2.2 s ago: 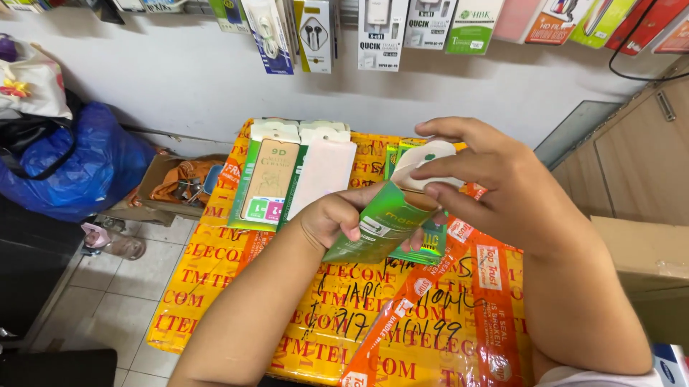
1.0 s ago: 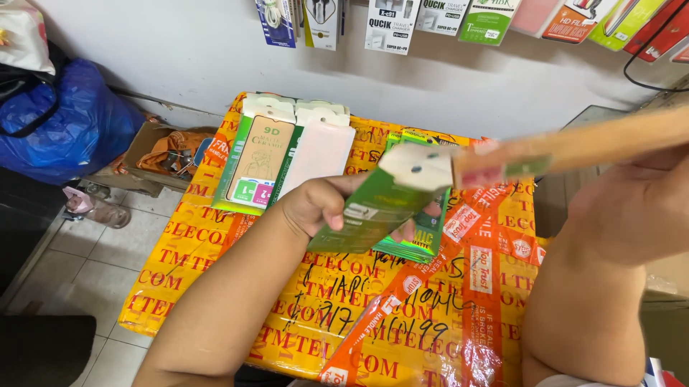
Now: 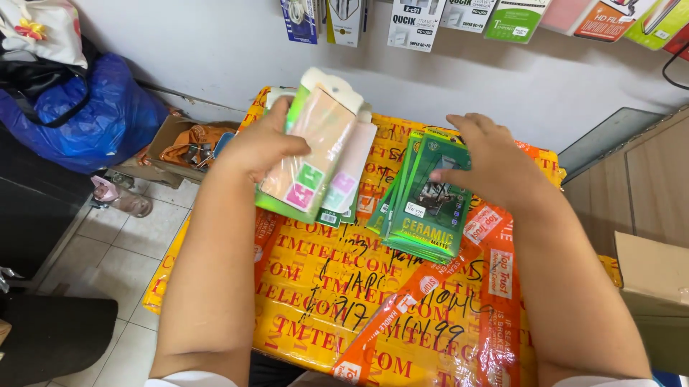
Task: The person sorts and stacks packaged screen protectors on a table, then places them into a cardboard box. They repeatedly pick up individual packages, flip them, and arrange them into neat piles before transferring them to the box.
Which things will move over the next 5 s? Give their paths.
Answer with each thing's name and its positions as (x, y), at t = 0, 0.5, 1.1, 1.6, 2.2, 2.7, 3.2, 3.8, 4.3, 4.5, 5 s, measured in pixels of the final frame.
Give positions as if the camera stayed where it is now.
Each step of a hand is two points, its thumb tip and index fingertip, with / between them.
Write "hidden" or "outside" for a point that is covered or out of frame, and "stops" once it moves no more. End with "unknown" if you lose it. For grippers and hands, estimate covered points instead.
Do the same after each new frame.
green screen protector sleeve: (308, 147) (335, 174) (365, 156) stops
tan 9D screen protector: (309, 151) (334, 173) (360, 160) stops
green screen protector sleeve: (434, 197) (434, 197) (446, 198) (447, 190) (446, 178) (431, 190) (414, 197) (413, 177) (269, 140) (268, 149) (291, 156)
tan 9D screen protector: hidden hidden hidden hidden (445, 172) (447, 178) (630, 123) (419, 178) (275, 137) (273, 144) (292, 155)
left hand: (309, 146)/(309, 105) (330, 172)/(306, 138) (422, 178)/(393, 130) (406, 192)/(437, 162) (380, 217)/(447, 191) (382, 226)/(451, 200) (379, 215)/(454, 201) (401, 178)/(415, 160) (274, 136)/(269, 107) (266, 146)/(243, 120) (297, 139)/(270, 111)
right hand: (436, 180)/(454, 116) (434, 184)/(448, 133) (456, 146)/(455, 117) (448, 158)/(447, 110) (470, 169)/(472, 149) (461, 183)/(457, 177) outside (451, 117)/(459, 112) (428, 180)/(439, 117) (429, 192)/(440, 124) (432, 191)/(440, 132)

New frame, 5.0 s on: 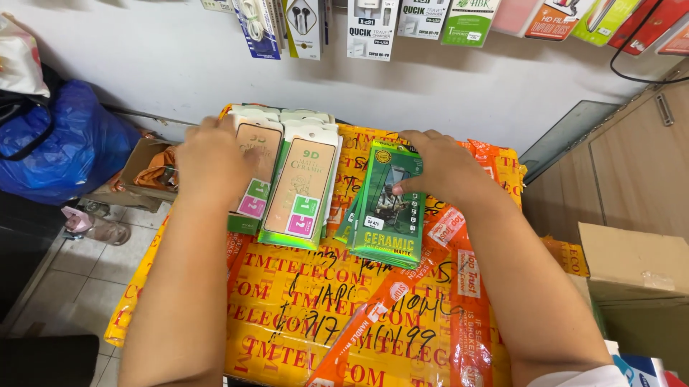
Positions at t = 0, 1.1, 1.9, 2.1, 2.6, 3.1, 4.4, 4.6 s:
green screen protector sleeve: (392, 201) (392, 201) (392, 201) (397, 198) (379, 196) (367, 201) (393, 222) (386, 226)
left hand: (258, 154)/(229, 127) (388, 262)/(398, 206) (387, 262)/(398, 205) (389, 258)/(401, 200) (389, 206)/(376, 146) (361, 210)/(400, 164) (376, 286)/(412, 200) (375, 286)/(414, 204)
right hand: (397, 196)/(402, 137) (400, 195)/(409, 142) (399, 195)/(406, 140) (400, 184)/(411, 132) (402, 132)/(392, 115) (413, 169)/(410, 121) (421, 240)/(404, 216) (419, 228)/(412, 219)

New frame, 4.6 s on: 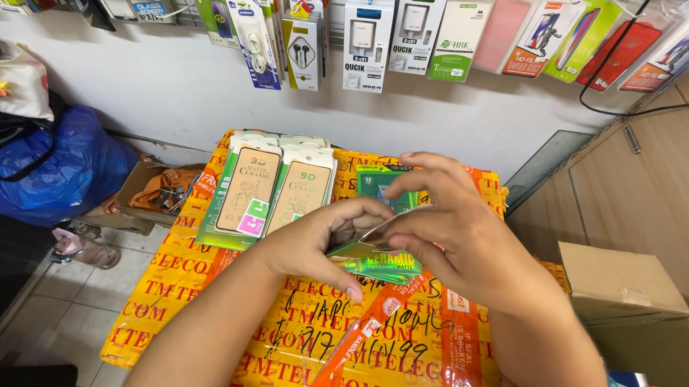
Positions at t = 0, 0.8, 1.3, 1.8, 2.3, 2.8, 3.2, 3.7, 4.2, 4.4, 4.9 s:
green screen protector sleeve: (364, 241) (343, 236) (239, 176) (244, 198) (235, 200) stops
tan 9D screen protector: (379, 236) (346, 237) (240, 174) (245, 199) (238, 200) stops
green screen protector sleeve: (388, 215) (388, 215) (388, 215) (388, 215) (388, 215) (378, 220) (348, 214) (361, 234) (375, 267) (378, 256) (372, 246)
tan 9D screen protector: hidden hidden hidden hidden hidden hidden hidden hidden (386, 258) (383, 252) (411, 228)
left hand: (357, 299)/(394, 223) (359, 241)/(384, 202) (241, 162)/(208, 124) (246, 193)/(227, 151) (306, 246)/(311, 188) (379, 258)/(371, 196) (373, 237)/(356, 163) (332, 281)/(388, 195) (329, 313)/(381, 196) (330, 306)/(376, 194) (329, 302)/(375, 191)
right hand: (396, 244)/(388, 236) (395, 165)/(401, 170) (368, 211)/(374, 170) (381, 235)/(380, 173) (382, 237)/(382, 178) (386, 193)/(392, 154) (367, 205)/(363, 150) (405, 177)/(420, 158) (414, 264)/(418, 235) (416, 267)/(407, 246) (436, 225)/(436, 222)

